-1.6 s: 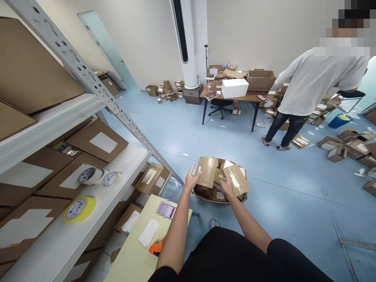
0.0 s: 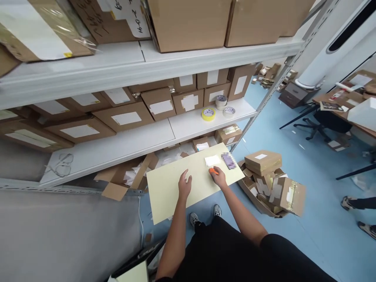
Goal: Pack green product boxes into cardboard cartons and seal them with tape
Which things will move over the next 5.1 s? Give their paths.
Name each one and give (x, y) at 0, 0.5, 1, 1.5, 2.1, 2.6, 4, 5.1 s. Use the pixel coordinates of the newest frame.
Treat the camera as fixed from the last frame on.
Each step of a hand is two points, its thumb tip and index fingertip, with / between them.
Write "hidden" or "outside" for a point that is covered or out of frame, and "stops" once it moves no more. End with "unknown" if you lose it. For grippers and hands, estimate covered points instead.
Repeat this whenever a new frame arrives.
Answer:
orange tape dispenser: (213, 172) (216, 176) (212, 169) (203, 164) (187, 181) (190, 179) (197, 166) (188, 126)
left hand: (191, 175)/(189, 170) (197, 184)/(197, 182) (201, 179)/(200, 178) (189, 173)/(193, 168) (173, 197)/(178, 198) (168, 183)/(176, 184) (177, 159)/(183, 161) (187, 155)/(180, 143)
right hand: (213, 172)/(213, 167) (214, 180)/(217, 177) (216, 175)/(216, 169) (210, 170)/(206, 170) (190, 187)/(186, 189) (190, 189)/(187, 187) (196, 173)/(197, 167) (195, 128)/(192, 122)

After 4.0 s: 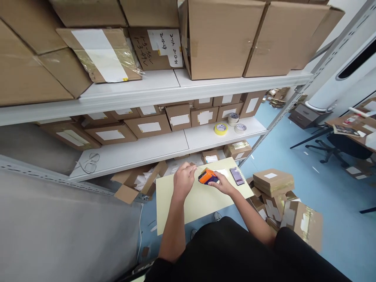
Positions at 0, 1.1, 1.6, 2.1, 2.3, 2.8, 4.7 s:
orange tape dispenser: (207, 177) (204, 137) (201, 139) (205, 138) stops
left hand: (194, 167)/(198, 169) (203, 165)/(198, 152) (202, 174)/(196, 162) (187, 193)/(180, 184) (172, 224)/(161, 217) outside outside
right hand: (208, 183)/(209, 177) (208, 140)/(207, 134) (207, 141)/(203, 135) (196, 162)/(191, 153) (182, 185)/(174, 176) outside outside

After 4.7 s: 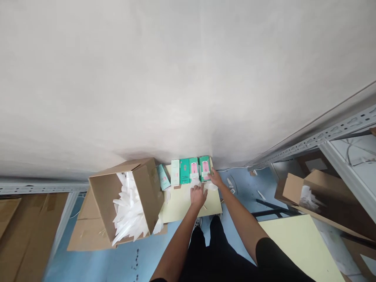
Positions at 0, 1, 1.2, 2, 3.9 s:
green product box: (205, 168) (203, 175) (205, 178) (262, 212) outside
left hand: (205, 189)/(203, 181) (201, 185)/(201, 177) (201, 189)/(202, 183) (253, 227)/(255, 211) unknown
right hand: (208, 174)/(209, 167) (203, 185)/(204, 178) unknown

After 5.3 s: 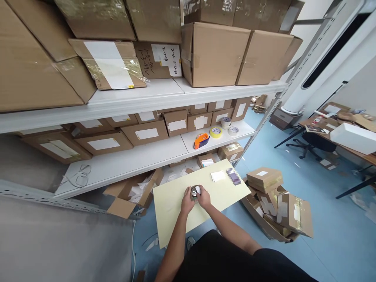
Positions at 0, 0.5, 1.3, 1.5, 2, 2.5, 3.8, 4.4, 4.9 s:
pale green tumbler: hidden (195, 193) (200, 185) (198, 181) (195, 186) (194, 181) (196, 175) (198, 177) (196, 184)
left hand: (195, 198)/(192, 186) (195, 200)/(193, 188) (198, 200)/(194, 188) (199, 200)/(194, 188) (201, 183)/(190, 166) (199, 174)/(185, 160) (197, 171)/(185, 159) (199, 167)/(195, 161) (197, 179)/(195, 172)
right hand: (198, 194)/(197, 186) (200, 193)/(197, 188) (199, 184)/(202, 178) (200, 175)/(201, 170) (195, 174)/(199, 171) (193, 192)/(200, 169) (196, 189)/(203, 169) (197, 189)/(206, 170) (203, 193)/(203, 185)

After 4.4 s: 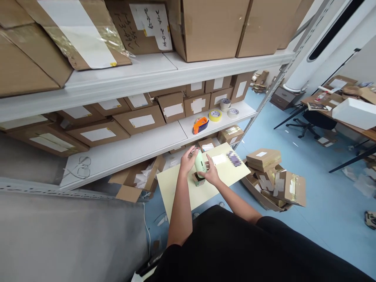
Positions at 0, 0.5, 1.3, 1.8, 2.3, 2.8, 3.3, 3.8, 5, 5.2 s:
orange tape dispenser: (200, 125) (200, 125) (200, 125) (200, 125) (200, 125) (200, 125) (200, 125) (199, 130) (224, 171) (227, 172)
green product box: (199, 179) (200, 179) (197, 178) (192, 177) (170, 177) stops
pale green tumbler: (199, 162) (197, 169) (197, 177) hidden hidden hidden hidden hidden hidden hidden
left hand: (199, 152)/(195, 147) (198, 164)/(195, 158) (194, 176)/(191, 173) (192, 178)/(188, 174) (167, 179)/(163, 176) (174, 168)/(169, 162) (186, 162)/(180, 154) (184, 164)/(178, 156) (199, 172)/(195, 167) (203, 176)/(199, 172)
right hand: (198, 173)/(207, 155) (204, 177)/(205, 169) (201, 178)/(200, 175) (193, 176)/(195, 174) (168, 177)/(171, 174) (197, 165)/(195, 159) (205, 128)/(201, 124) (203, 133)/(201, 132) (229, 175)/(226, 175) (233, 175)/(229, 174)

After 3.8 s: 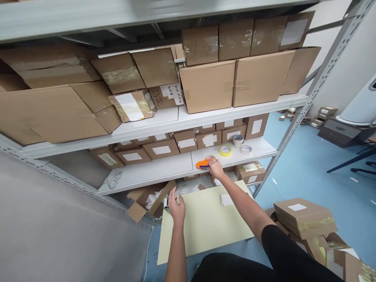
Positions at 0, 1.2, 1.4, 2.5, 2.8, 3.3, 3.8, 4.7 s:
orange tape dispenser: (204, 164) (230, 217) (236, 219) (246, 226) stops
left hand: (179, 196)/(175, 187) (195, 209)/(194, 202) (200, 215)/(197, 209) outside outside unknown
right hand: (208, 167)/(207, 166) (236, 224)/(233, 222) (242, 226)/(238, 222) (174, 271)/(175, 251) outside unknown

